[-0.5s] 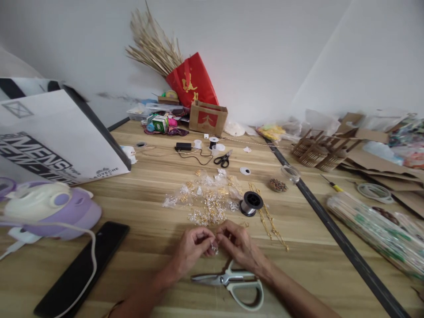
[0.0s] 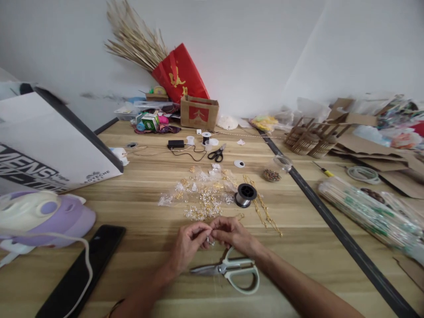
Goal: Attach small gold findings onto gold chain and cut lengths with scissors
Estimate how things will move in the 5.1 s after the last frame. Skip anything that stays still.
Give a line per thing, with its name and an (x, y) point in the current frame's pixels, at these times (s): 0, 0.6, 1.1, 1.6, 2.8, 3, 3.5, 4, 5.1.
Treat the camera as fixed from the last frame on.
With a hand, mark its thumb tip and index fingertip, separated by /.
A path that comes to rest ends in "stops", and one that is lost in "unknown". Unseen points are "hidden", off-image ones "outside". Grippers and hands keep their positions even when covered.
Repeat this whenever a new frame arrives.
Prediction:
right hand: (210, 234)/(211, 235) (213, 237)/(213, 238) (213, 234)/(214, 237) (215, 237)/(217, 242) (214, 243)/(208, 240) (213, 243)/(209, 242) (213, 242)/(210, 241) (213, 244)/(211, 246) (213, 234)/(214, 239)

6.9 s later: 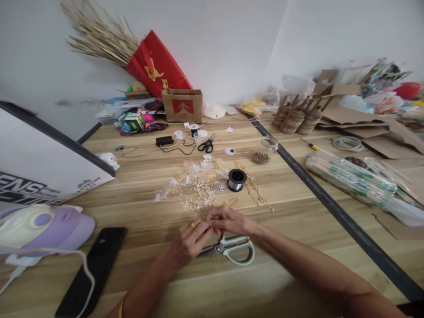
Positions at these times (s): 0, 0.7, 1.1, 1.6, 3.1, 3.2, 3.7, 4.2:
left hand: (209, 233)/(214, 232) (207, 227)/(210, 229) (206, 222)/(204, 224) (206, 220)/(205, 222) (205, 222)/(205, 223) (206, 222)/(206, 224) (208, 225)/(210, 226) (205, 221)/(204, 225)

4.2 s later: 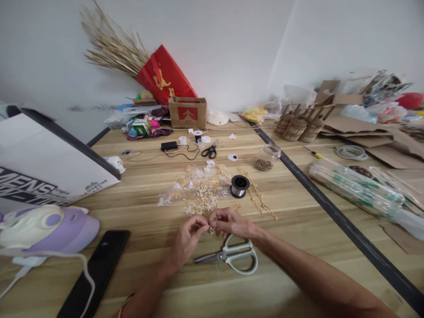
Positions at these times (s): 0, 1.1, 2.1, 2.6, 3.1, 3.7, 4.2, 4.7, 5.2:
small beaded gold jewelry piece: (211, 229) (207, 226) (207, 230) (209, 230) (208, 231) (209, 232) (210, 227) (203, 230) (202, 228)
left hand: (208, 226)/(207, 231) (204, 223)/(202, 227) (208, 225)/(204, 227) (211, 230)/(206, 232) (210, 232)/(206, 232) (210, 233)/(207, 233) (209, 231)/(206, 232) (210, 231)/(204, 231) (211, 234)/(204, 228)
right hand: (210, 224)/(212, 227) (212, 227)/(214, 230) (213, 229)/(211, 231) (211, 229)/(212, 231) (210, 231)/(212, 234) (209, 231)/(213, 232) (213, 220)/(212, 217) (208, 234)/(200, 230) (210, 232)/(204, 230)

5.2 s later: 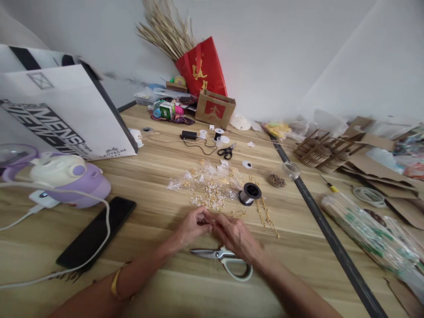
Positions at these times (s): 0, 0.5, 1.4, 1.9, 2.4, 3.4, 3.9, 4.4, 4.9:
small beaded gold jewelry piece: (208, 221) (210, 222) (212, 224) (211, 223) (213, 225) stops
left hand: (216, 230)/(209, 221) (216, 235)/(217, 216) (218, 238)/(220, 219) (215, 230)/(217, 216) (215, 228)/(211, 229) stops
right hand: (215, 228)/(210, 224) (214, 231)/(206, 232) (212, 233)/(214, 236) (215, 227)/(215, 231) (215, 225)/(215, 229) (218, 219)/(219, 225) (219, 216)/(216, 220) (216, 222)/(216, 226) (216, 223)/(215, 227)

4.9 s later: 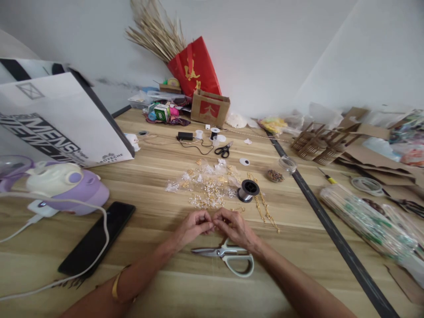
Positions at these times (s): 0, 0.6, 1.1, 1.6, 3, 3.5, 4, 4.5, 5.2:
large white-handled scissors: (227, 254) (227, 254) (227, 254) (227, 254) (227, 254) (227, 254) (231, 256) (247, 265) (240, 264)
left hand: (217, 225)/(211, 226) (218, 226)/(212, 227) (218, 226)/(211, 227) (217, 223)/(213, 226) (215, 222)/(212, 224) (213, 218)/(210, 222) stops
right hand: (215, 222)/(215, 225) (215, 221)/(216, 228) (215, 221)/(217, 227) (217, 216)/(219, 222) (242, 206)/(239, 205) (253, 267)/(244, 256) (246, 265)/(227, 250) (251, 281)/(240, 249) (238, 286)/(230, 251)

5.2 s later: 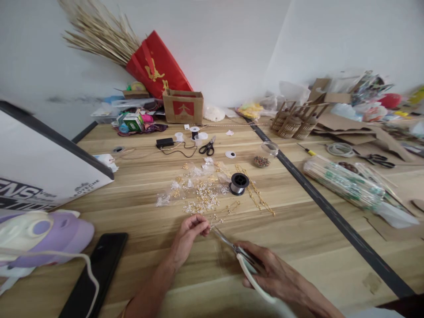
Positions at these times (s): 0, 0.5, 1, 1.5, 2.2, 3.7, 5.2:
large white-handled scissors: (245, 261) (231, 247) (228, 242) (228, 242) (234, 241) (242, 263) (242, 263)
right hand: (246, 284)/(233, 251) (235, 265)/(222, 238) (232, 255)/(221, 236) (232, 253)/(219, 233) (238, 250)/(226, 237) (225, 206)/(225, 208) (213, 222)/(211, 224)

